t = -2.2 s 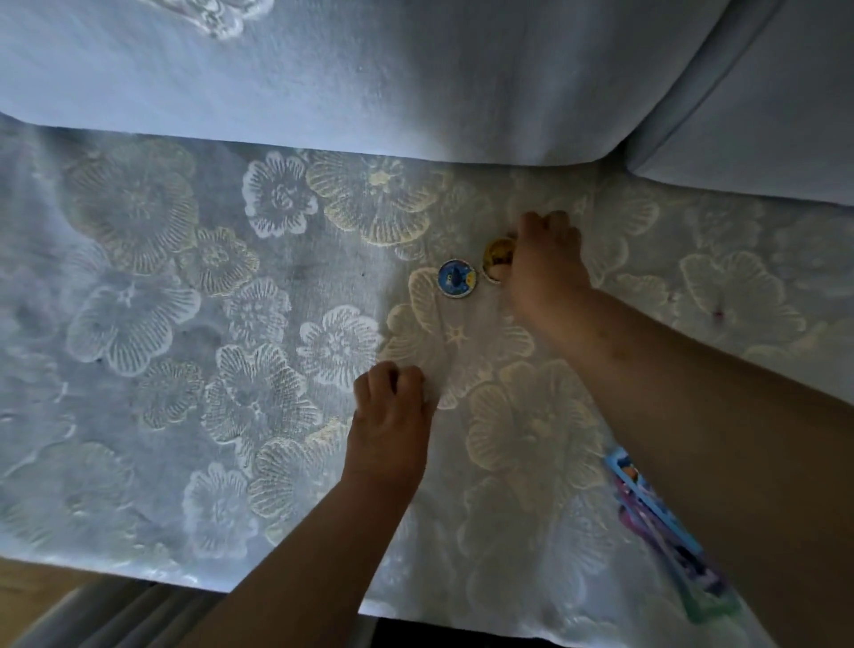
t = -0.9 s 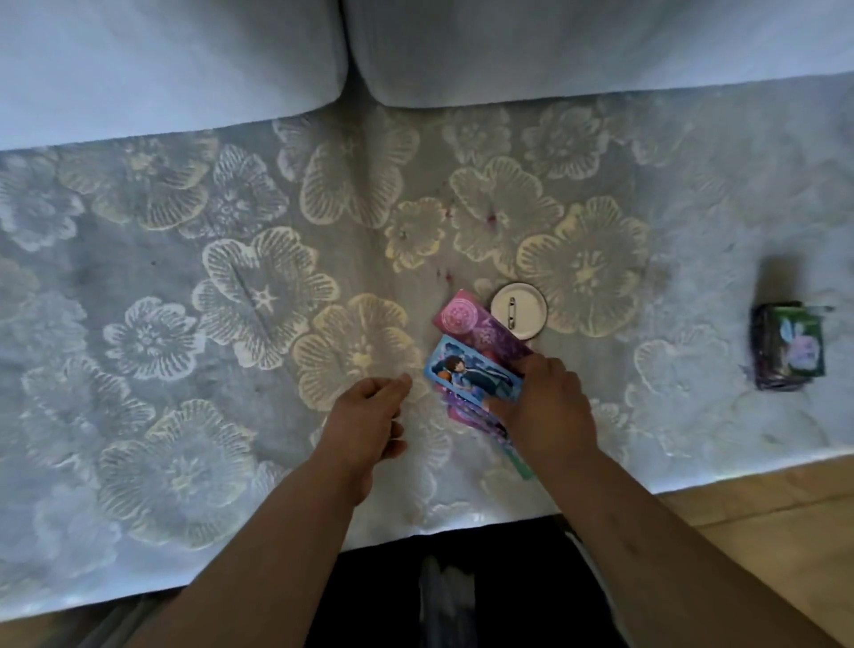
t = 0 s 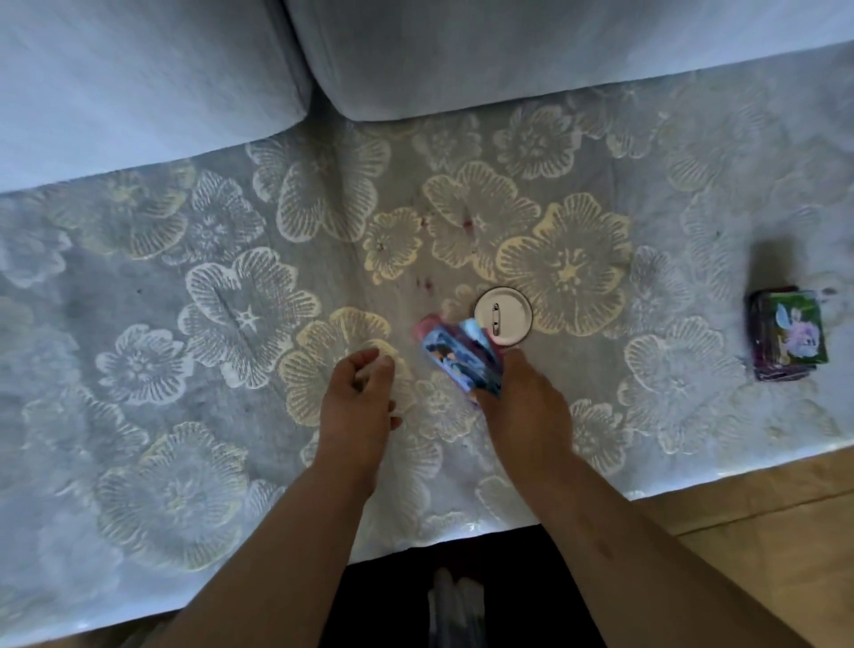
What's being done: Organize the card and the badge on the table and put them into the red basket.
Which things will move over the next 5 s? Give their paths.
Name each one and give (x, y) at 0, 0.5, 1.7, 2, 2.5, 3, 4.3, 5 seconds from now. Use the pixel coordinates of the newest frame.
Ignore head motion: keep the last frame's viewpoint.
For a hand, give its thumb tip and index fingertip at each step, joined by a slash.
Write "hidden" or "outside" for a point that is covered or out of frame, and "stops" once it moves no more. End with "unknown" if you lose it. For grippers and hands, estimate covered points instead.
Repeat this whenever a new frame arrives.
stack of long picture cards: (460, 355) (447, 405) (431, 360) (539, 341) (718, 316) outside outside outside
large round pin badge: (503, 317) (503, 317) (498, 323) (545, 340) (707, 318) (829, 329) outside outside
deck of cards with green top card: (787, 333) (787, 333) (787, 333) (787, 333) (753, 330) (763, 358) outside outside
stack of small round badges: hidden hidden hidden (518, 383) (692, 356) (815, 374) outside outside
left hand: (383, 355)/(382, 348) (423, 383)/(412, 367) (433, 341)/(445, 363) (547, 325)/(556, 349) (727, 300)/(722, 327) (841, 305)/outside outside outside
right hand: (474, 384)/(504, 362) (472, 431)/(480, 386) (511, 321)/(519, 308) (591, 318)/(576, 328) (775, 322)/(800, 327) (802, 336)/(781, 340) outside outside

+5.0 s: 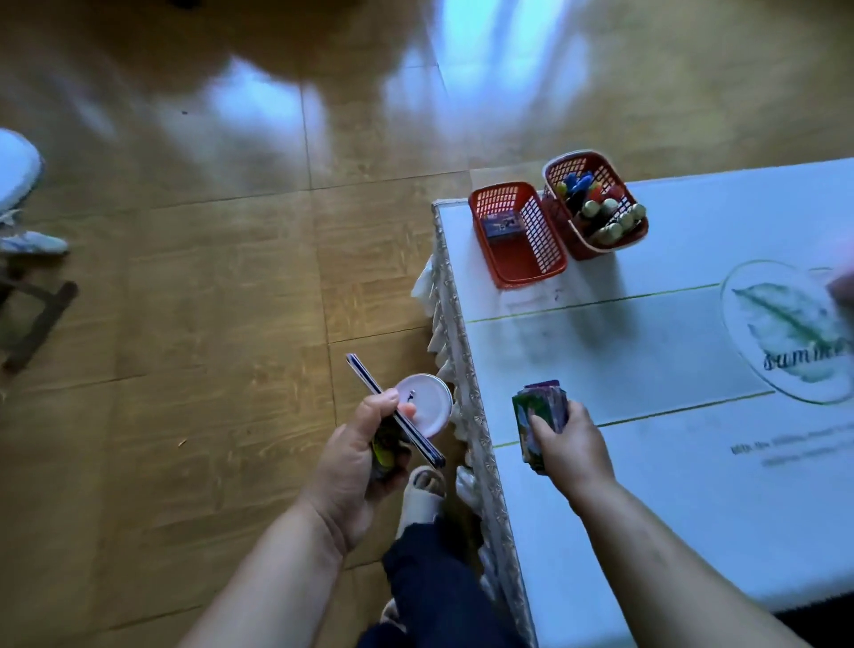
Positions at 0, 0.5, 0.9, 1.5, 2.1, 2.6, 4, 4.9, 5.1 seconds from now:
stack of long picture cards: (396, 412) (428, 287) (444, 258) (509, 243) (489, 191) (465, 172) (540, 246) (535, 252) (542, 253)
large round pin badge: (422, 405) (449, 276) (466, 248) (531, 240) (512, 186) (483, 161) (487, 193) (511, 207) (528, 201)
deck of cards with green top card: (540, 422) (526, 350) (537, 340) (550, 340) (563, 257) (510, 217) (502, 215) stops
stack of small round badges: (384, 452) (412, 318) (425, 285) (482, 257) (466, 208) (443, 193) hidden (478, 234) (493, 230)
left hand: (401, 399)/(420, 414) (444, 259)/(450, 279) (460, 225)/(466, 251) (528, 224)/(530, 238) (506, 171)/(512, 181) (479, 143)/(482, 164) (499, 180)/(491, 203) (521, 184)/(514, 213) (536, 180)/(532, 206)
right hand: (534, 415)/(546, 415) (522, 358)/(543, 348) (534, 352)/(553, 342) (538, 327)/(552, 341) (542, 251)/(556, 261) (497, 205)/(514, 231) (553, 244)/(554, 245) (537, 260)/(555, 247) (551, 240)/(563, 240)

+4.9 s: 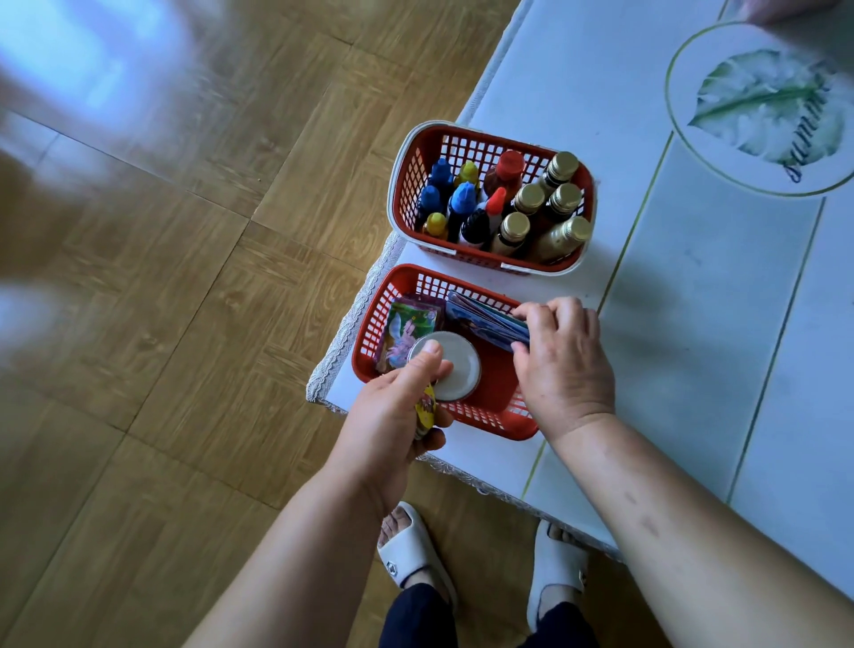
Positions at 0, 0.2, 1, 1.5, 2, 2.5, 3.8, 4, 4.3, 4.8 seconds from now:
stack of long picture cards: (486, 321) (504, 327) (497, 327) stops
large round pin badge: (446, 365) (457, 333) (583, 361) (573, 370) stops
stack of small round badges: (426, 410) (437, 384) hidden hidden (500, 362) (484, 379) (484, 379) (484, 379) (484, 379) (490, 361)
small round blue-and-white badge: hidden hidden hidden hidden hidden (479, 536) (435, 531) (430, 551) (507, 432) (515, 372)
left hand: (438, 342)/(460, 368) (450, 313)/(472, 337) (509, 334)/(509, 359) (488, 392)/(476, 358) (524, 366)/(501, 333) (398, 559)/(400, 543) (386, 530)/(388, 520) (373, 529)/(377, 516) (380, 470)/(390, 454) (466, 361)/(463, 369)
right hand: (518, 350)/(523, 316) (520, 324)/(532, 308) (627, 356)/(622, 362) (598, 396)/(602, 386) (609, 410)/(611, 412) (491, 576)/(495, 578) (441, 529)/(441, 527) (434, 548)/(436, 541) (518, 427)/(525, 431) (527, 356)/(524, 350)

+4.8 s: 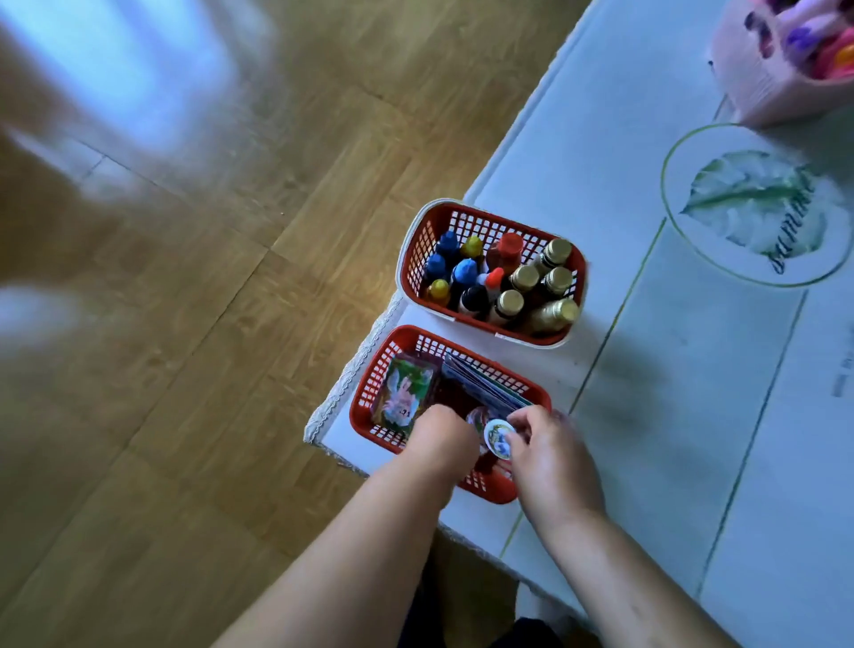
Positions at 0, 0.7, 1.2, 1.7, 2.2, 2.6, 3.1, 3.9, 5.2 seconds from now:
large round pin badge: (558, 436) (558, 436) (558, 436) (558, 436) (558, 436) (563, 439) (569, 443) outside (634, 80)
stack of small round badges: (479, 422) (477, 439) (475, 450) (469, 436) (465, 436) (455, 416) stops
small round blue-and-white badge: (500, 438) (512, 453) hidden hidden hidden hidden hidden hidden hidden
pink basket of toys: (785, 56) (785, 56) (785, 56) (785, 56) (785, 56) (785, 56) (785, 56) (785, 56) (676, 80)
left hand: (455, 423)/(453, 428) (498, 419)/(481, 413) (455, 438)/(462, 401) (449, 432)/(459, 404) (447, 418)/(456, 384) (461, 396)/(480, 386) (560, 344)/(587, 336) (690, 142)/(699, 134) (560, 111)/(541, 142)
right hand: (512, 424)/(510, 418) (517, 439)/(516, 432) (495, 457)/(484, 426) (483, 446)/(480, 424) (499, 434)/(503, 411) (558, 417)/(554, 411) (582, 442)/(594, 429) (849, 83)/outside (554, 183)/(542, 134)

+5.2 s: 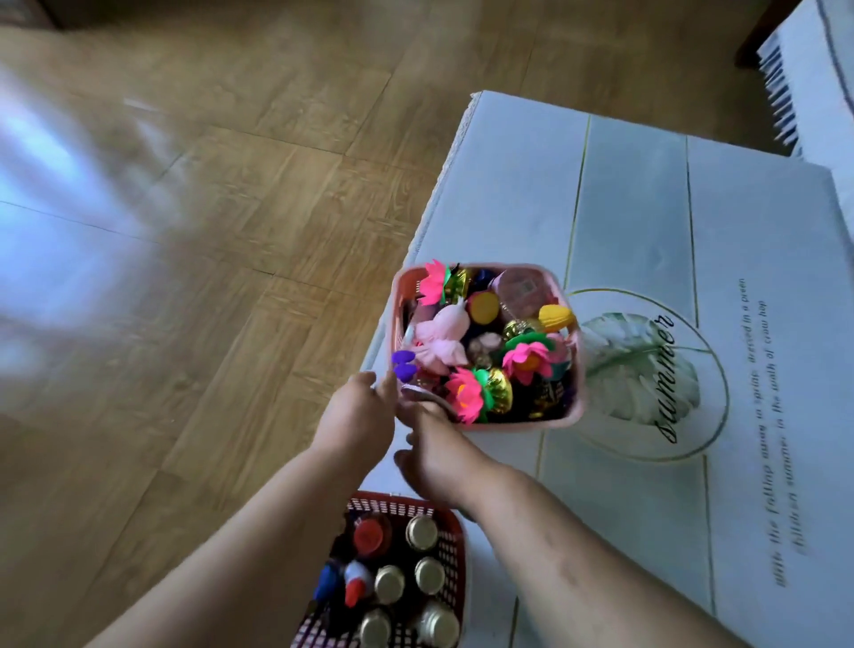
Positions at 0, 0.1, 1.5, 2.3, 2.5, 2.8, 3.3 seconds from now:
large round pin badge: (424, 398) (384, 408) (149, 599) stops
red basket of small bottles: (384, 575) (384, 575) (384, 575) (360, 567) (362, 564) (366, 565) (352, 598)
pink basket of toys: (486, 345) (466, 355) (406, 392) (406, 392) (406, 392) (409, 393) (398, 419)
left hand: (388, 372)/(385, 391) (362, 383)/(358, 393) outside (251, 603)/(258, 617) (251, 578)/(249, 575) (246, 587)/(258, 513) (251, 606)/(227, 587)
right hand: (399, 452)/(382, 386) (384, 457)/(347, 407) outside outside (494, 581)/(497, 555) (472, 477)/(483, 471) (459, 502)/(475, 494)

